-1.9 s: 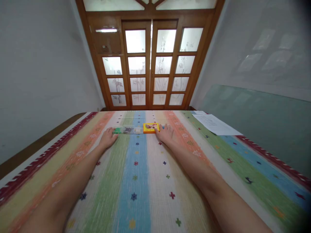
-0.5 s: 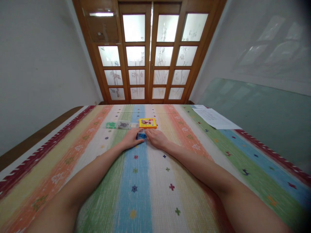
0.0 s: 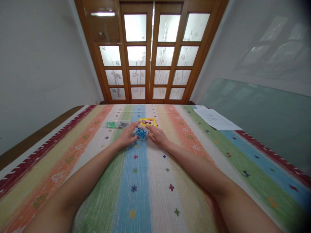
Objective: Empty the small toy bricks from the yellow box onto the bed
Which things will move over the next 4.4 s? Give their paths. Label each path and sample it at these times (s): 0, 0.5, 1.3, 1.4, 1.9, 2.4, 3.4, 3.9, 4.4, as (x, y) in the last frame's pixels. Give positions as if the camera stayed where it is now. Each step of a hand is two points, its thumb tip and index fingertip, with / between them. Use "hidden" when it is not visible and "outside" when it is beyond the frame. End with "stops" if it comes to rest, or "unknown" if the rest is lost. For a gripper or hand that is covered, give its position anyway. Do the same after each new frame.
yellow toy box: (148, 122) (148, 122) (148, 122) (148, 122) (148, 122) (147, 124) (139, 124) stops
clear case for blue bricks: (141, 132) (142, 135) (143, 130) (142, 131) (163, 126) (164, 125) stops
left hand: (137, 136)/(142, 121) (132, 133)/(145, 126) (144, 134)/(143, 122) (144, 132)/(141, 124) (142, 135)/(144, 130) (144, 140)/(146, 135) (131, 124)/(133, 123) (131, 122)/(133, 120) (127, 121)/(130, 117)
right hand: (148, 132)/(144, 127) (148, 139)/(144, 130) (147, 137)/(144, 126) (147, 136)/(143, 128) (165, 125)/(164, 120) (152, 130)/(151, 119) (141, 128)/(142, 118) (148, 134)/(147, 120) (153, 140)/(148, 124)

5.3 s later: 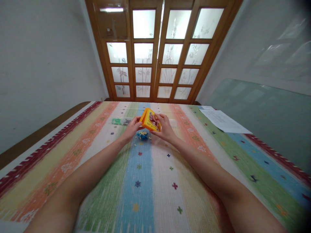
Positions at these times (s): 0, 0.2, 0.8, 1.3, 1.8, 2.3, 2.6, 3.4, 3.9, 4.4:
small clear case for white bricks: (139, 123) (139, 123) (139, 123) (139, 123) (138, 122) (143, 126) (142, 126) (144, 128) (144, 128) (144, 134)
left hand: (142, 122)/(144, 118) (145, 123)/(147, 120) (148, 138)/(148, 130) (152, 143)/(155, 141) (144, 135)/(144, 137) (143, 128)/(141, 122) (144, 128)/(140, 125) (138, 132)/(144, 123) (137, 131)/(145, 123) (142, 128)/(144, 127)
right hand: (150, 131)/(154, 113) (148, 133)/(151, 114) (154, 126)/(153, 115) (149, 126)/(148, 119) (140, 126)/(140, 121) (147, 130)/(145, 125) (146, 131)/(144, 126) (154, 126)/(150, 121) (153, 127)/(148, 125) (147, 130)/(144, 122)

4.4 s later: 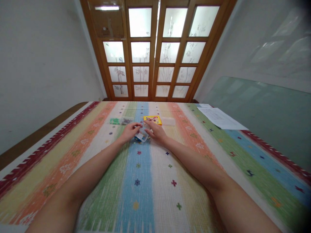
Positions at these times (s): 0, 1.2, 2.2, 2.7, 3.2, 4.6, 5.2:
small clear case for white bricks: (142, 133) (135, 122) hidden hidden hidden (139, 121) (139, 121)
clear case for dark bricks: (126, 121) (127, 122) (130, 123) (140, 126) (140, 127) (137, 122) (142, 123)
left hand: (141, 127)/(143, 127) (127, 126)/(127, 121) (133, 126)/(130, 116) (142, 130)/(140, 120) (143, 130)/(142, 120) (132, 126)/(135, 120) (144, 129)/(142, 119)
right hand: (145, 129)/(143, 121) (140, 124)/(139, 121) (139, 125)/(137, 119) (144, 131)/(142, 124) (145, 129)/(144, 128) (149, 131)/(145, 127) (144, 131)/(144, 120)

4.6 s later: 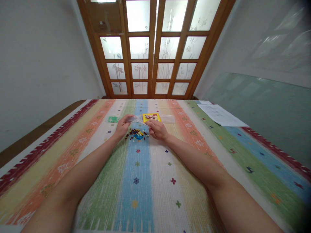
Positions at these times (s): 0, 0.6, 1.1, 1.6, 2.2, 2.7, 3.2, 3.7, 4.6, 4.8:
clear case for dark bricks: (136, 120) (142, 121) (128, 115) (124, 119) (126, 119) stops
clear case for green bricks: (113, 119) (113, 119) (113, 119) (113, 119) (113, 119) (113, 118) (111, 120) (136, 120) (143, 125) (140, 123)
left hand: (131, 124)/(134, 118) (143, 127)/(141, 117) (127, 118)/(121, 111) (122, 119)/(118, 115) (124, 121)/(124, 120) (113, 123)/(114, 117) (112, 122)/(109, 116) (137, 124)/(133, 112) (137, 128)/(138, 115) (134, 127)/(135, 114)
right hand: (148, 129)/(144, 125) (143, 129)/(143, 118) (147, 124)/(146, 115) (147, 124)/(147, 116) (149, 125)/(149, 121) (150, 125)/(148, 121) (150, 126)/(148, 120) (145, 126)/(142, 120) (150, 121)/(146, 118) (150, 123)/(147, 119)

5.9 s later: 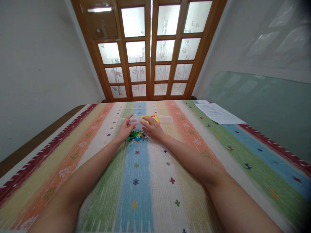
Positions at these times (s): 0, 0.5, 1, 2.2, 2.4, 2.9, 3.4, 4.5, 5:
yellow toy box: (151, 119) (151, 119) (149, 120) (148, 119) (149, 120) (149, 119) (149, 119) (147, 119) (136, 118)
clear case for blue bricks: (166, 119) hidden hidden hidden hidden hidden (162, 119) (162, 119) (150, 118)
small clear case for white bricks: (136, 121) (136, 121) (136, 121) (136, 121) (136, 121) (136, 121) (136, 121) (134, 120) (123, 119)
clear case for dark bricks: (122, 122) (122, 122) (122, 122) (126, 120) hidden hidden hidden (126, 120) (116, 119)
clear case for green bricks: (138, 122) (122, 119) (121, 120) hidden hidden hidden hidden (122, 118) (112, 118)
left hand: (135, 124)/(133, 115) (120, 118)/(115, 114) (122, 121)/(118, 114) (129, 125)/(128, 114) (132, 126)/(129, 114) (132, 124)/(131, 114) (132, 124)/(131, 114) (128, 126)/(127, 119) (116, 124)/(115, 117)
right hand: (143, 127)/(140, 123) (159, 125)/(160, 116) (152, 125)/(151, 118) (147, 126)/(145, 118) (148, 124)/(147, 118) (147, 124)/(147, 118) (164, 124)/(162, 119) (162, 125)/(161, 121) (148, 125)/(149, 120)

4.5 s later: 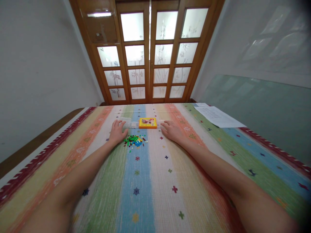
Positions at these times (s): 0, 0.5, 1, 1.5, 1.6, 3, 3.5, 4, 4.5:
yellow toy box: (148, 123) (136, 122) (127, 120) stops
clear case for blue bricks: (162, 123) (150, 122) (140, 120) stops
small clear case for white bricks: (135, 124) (123, 123) (113, 122) stops
clear case for dark bricks: (126, 124) (116, 123) (107, 122) stops
clear case for green bricks: (121, 122) (112, 122) (102, 120) stops
pile of small toy bricks: (135, 140) (135, 140) (135, 140) (139, 141) (140, 141) hidden hidden (119, 134) (121, 132)
left hand: (127, 130)/(127, 123) (115, 128)/(115, 121) (103, 125)/(104, 119) (139, 151)/(138, 134) (142, 149)/(140, 133) (141, 133)/(140, 134) (128, 132)/(128, 133) (116, 129)/(119, 128) (127, 133)/(124, 130)
right hand: (163, 130)/(161, 125) (149, 129)/(149, 124) (139, 124)/(138, 121) (153, 130)/(149, 129) (154, 130)/(150, 129) (153, 131)/(150, 131) (142, 143)/(139, 137) (125, 139)/(121, 136) (144, 140)/(140, 137)

